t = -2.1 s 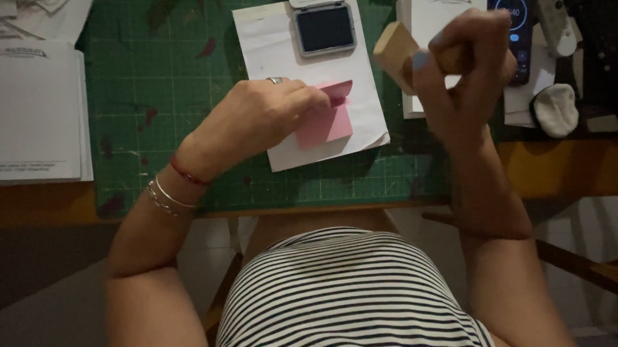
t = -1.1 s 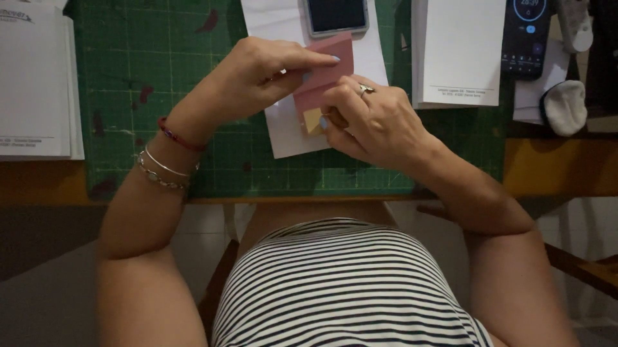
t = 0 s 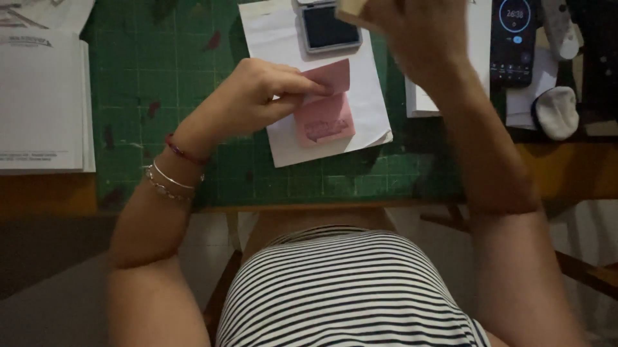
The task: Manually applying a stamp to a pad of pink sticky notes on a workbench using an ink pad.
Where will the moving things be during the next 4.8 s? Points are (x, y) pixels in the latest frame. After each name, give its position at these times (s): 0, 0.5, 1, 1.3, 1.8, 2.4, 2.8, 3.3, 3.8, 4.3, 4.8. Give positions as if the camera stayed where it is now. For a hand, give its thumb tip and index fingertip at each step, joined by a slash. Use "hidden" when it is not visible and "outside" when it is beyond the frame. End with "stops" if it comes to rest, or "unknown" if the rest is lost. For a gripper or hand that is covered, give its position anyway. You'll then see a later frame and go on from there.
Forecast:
wooden rubber stamp with handle: hidden hidden hidden (341, 123) (359, 132) (369, 127) (369, 125) (367, 126) (370, 127) (373, 124) (376, 122)
left hand: (301, 99)/(325, 93) (303, 98)/(327, 94) (303, 99)/(325, 95) (305, 101)/(329, 93) (327, 137)/(339, 112) (316, 136)/(338, 110) (314, 130)/(336, 107) (319, 143)/(341, 106) (315, 106)/(301, 114) (318, 118)/(304, 110) (331, 152)/(320, 106)

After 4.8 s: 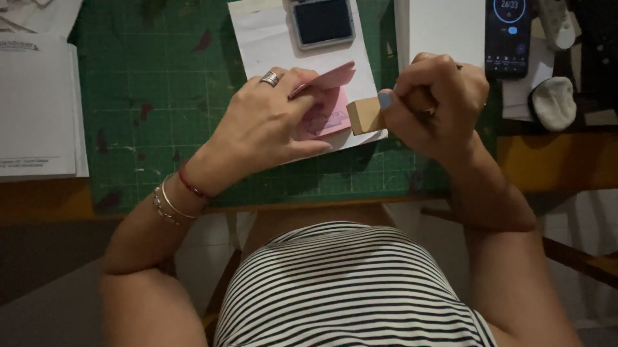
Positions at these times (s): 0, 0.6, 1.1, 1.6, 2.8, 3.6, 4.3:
wooden rubber stamp with handle: (370, 115) (371, 114) (370, 115) (371, 115) (336, 9) stops
left hand: (326, 147)/(314, 100) (319, 128)/(323, 102) (323, 126)/(322, 101) (324, 128)/(326, 102) (311, 122)/(317, 93) (315, 143)/(327, 77) (315, 123)/(331, 94)
right hand: (388, 88)/(403, 93) (388, 90)/(403, 91) (386, 92)/(402, 93) (387, 92)/(404, 91) outside/(401, 0) (353, 124)/(340, 80) (350, 284)/(345, 251)

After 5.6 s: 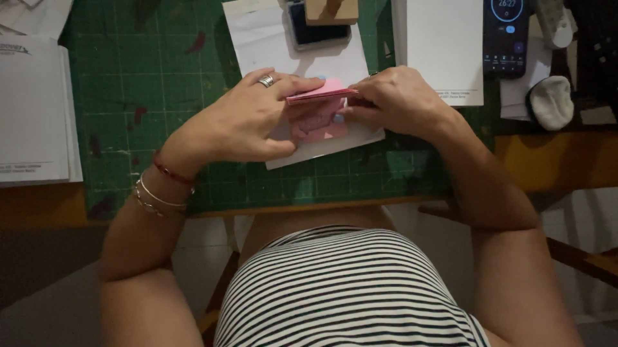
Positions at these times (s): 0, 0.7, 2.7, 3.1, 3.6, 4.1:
wooden rubber stamp with handle: (331, 10) (331, 10) hidden (313, 23) (321, 128) (308, 128)
pink sticky note pad: (319, 114) (322, 111) (319, 111) (319, 112) (309, 110) (304, 108)
left hand: (295, 142)/(324, 90) (309, 116)/(319, 90) (296, 100)/(334, 70) (307, 95)/(339, 78) (298, 101)/(334, 81) (297, 90)/(330, 70)
right hand: (344, 112)/(360, 108) (357, 128)/(365, 113) unknown

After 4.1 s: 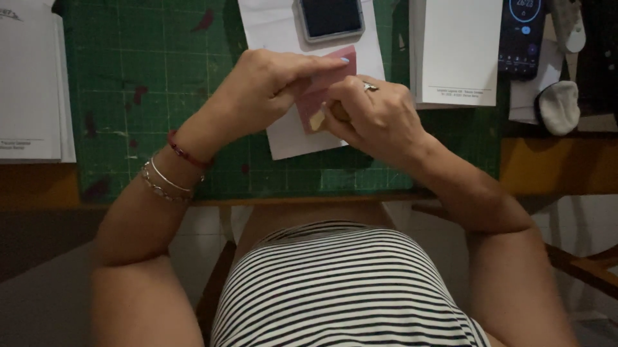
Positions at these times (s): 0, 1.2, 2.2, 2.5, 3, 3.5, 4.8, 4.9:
wooden rubber stamp with handle: (319, 120) (406, 87) (409, 83) (391, 96) (326, 118) (316, 122) (334, 6) (325, 6)
pink sticky note pad: (315, 98) (336, 100) (337, 101) (335, 103) (318, 98) (316, 96) (336, 100) (337, 99)
left hand: (308, 79)/(345, 60) (322, 123)/(334, 102) (325, 110)/(308, 109) (317, 107)/(322, 100) (315, 95)/(338, 77) (312, 92)/(339, 70) (318, 123)/(322, 108) (318, 125)/(322, 109)
right hand: (325, 105)/(338, 99) (427, 68)/(448, 64) (430, 65)/(452, 62) (409, 77)/(429, 74) (335, 106)/(349, 103) (319, 107)/(337, 106) outside/(366, 5) outside

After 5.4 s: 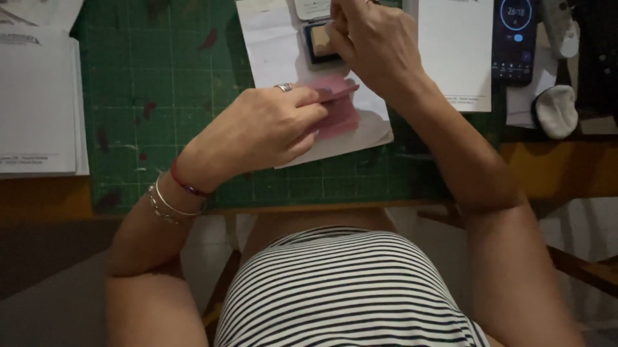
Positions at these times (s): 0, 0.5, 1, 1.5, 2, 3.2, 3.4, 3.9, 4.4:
wooden rubber stamp with handle: (323, 40) (325, 40) (397, 51) (332, 134) (316, 125) (394, 53) (354, 37) (329, 38) (330, 41)
pink sticky note pad: (333, 109) (333, 108) (332, 107) (319, 111) (311, 105) (334, 107) (330, 115) stops
left hand: (313, 130)/(310, 122) (317, 122)/(302, 126) (329, 125)/(308, 119) (310, 106)/(331, 95) (308, 98)/(325, 86) (329, 123)/(312, 119) (325, 134)/(311, 126) (317, 155)/(313, 126) (318, 132)/(308, 127)
right hand: (336, 23)/(341, 13) (335, 26)/(343, 17) (421, 32)/(446, 35) (337, 124)/(355, 120) (320, 114)/(334, 105) (419, 28)/(439, 28) (366, 21)/(384, 12) (341, 20)/(347, 15) (341, 22)/(347, 15)

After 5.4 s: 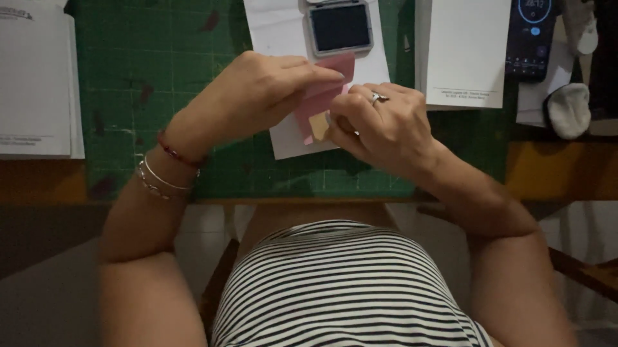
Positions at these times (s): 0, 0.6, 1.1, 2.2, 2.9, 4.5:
wooden rubber stamp with handle: (322, 125) (319, 127) (341, 14) (406, 14) (319, 127) (341, 7)
pink sticky note pad: (318, 100) (318, 95) (328, 112) (338, 105) (318, 101) (335, 106)
left hand: (318, 96)/(338, 78) (319, 96)/(336, 85) (310, 94)/(324, 98) (323, 121)/(324, 110) (320, 90)/(346, 67) (304, 112)/(316, 122)
right hand: (330, 108)/(343, 113) (322, 119)/(337, 110) outside outside (328, 110)/(339, 114) outside

